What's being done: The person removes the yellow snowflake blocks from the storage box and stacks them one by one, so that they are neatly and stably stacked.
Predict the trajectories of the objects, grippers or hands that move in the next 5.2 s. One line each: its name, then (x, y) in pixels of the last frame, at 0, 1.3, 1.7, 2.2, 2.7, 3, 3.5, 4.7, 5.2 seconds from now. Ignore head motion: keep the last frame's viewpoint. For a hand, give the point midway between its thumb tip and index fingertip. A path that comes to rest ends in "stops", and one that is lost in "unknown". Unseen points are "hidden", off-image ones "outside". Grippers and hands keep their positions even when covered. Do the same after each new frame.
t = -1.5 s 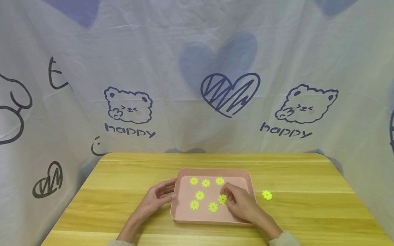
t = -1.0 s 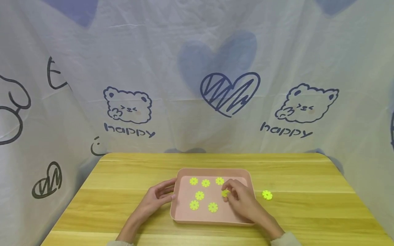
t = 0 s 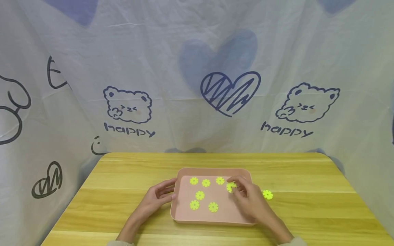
yellow snowflake block: (231, 187) (247, 190) (253, 189) (259, 187) (265, 187) (267, 189) (268, 192) stops
right hand: (229, 183) (244, 187) (248, 187) (253, 185) (259, 184) (261, 185) (262, 188) stops

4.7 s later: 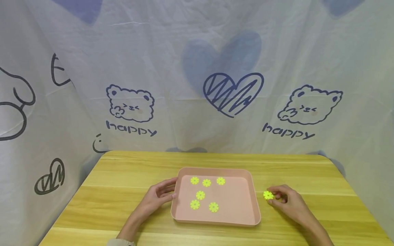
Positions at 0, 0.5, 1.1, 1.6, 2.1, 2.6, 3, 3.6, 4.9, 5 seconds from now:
yellow snowflake block: (214, 207) (214, 207) (214, 207) (214, 207) (214, 207) (214, 207) (214, 207) (214, 207) (228, 194) (231, 193)
right hand: (262, 191) (262, 191) (261, 184) (250, 185) (235, 190) (222, 192) (215, 195) (210, 203) (224, 189) (226, 187)

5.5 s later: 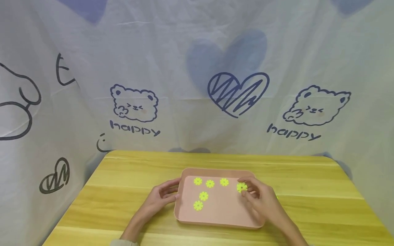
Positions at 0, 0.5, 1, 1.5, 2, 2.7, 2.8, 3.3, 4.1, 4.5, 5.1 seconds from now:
yellow snowflake block: (242, 187) (249, 186) (256, 184) (261, 184) (266, 186) (273, 194) (273, 195) (273, 197) stops
right hand: (236, 184) (244, 183) (250, 181) (254, 181) (259, 184) (266, 190) (266, 191) (266, 193) (265, 194) (265, 194) (265, 187)

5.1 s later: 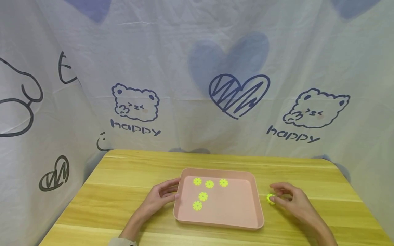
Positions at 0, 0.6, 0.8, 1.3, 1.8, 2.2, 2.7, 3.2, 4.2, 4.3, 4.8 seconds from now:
right hand: (264, 188) (258, 184) (254, 184) (244, 185) (235, 183) (228, 182) (223, 180) (220, 182) (221, 183) (222, 183) (225, 181)

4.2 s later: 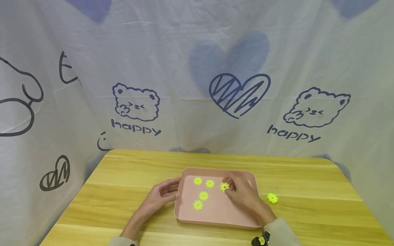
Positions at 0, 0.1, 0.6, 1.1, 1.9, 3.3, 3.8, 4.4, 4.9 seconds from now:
yellow snowflake block: (225, 187) (225, 186) (229, 184) (234, 186) (246, 187) (267, 183) (270, 185) (273, 188) (274, 192)
right hand: (222, 183) (222, 182) (225, 181) (231, 181) (242, 182) (260, 180) (263, 181) (266, 184) (267, 188)

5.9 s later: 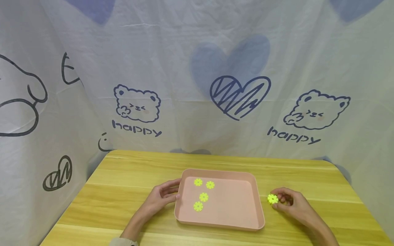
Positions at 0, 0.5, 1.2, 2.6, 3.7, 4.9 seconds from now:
right hand: (266, 195) (266, 194) (266, 194) (264, 186) (241, 190) (219, 180)

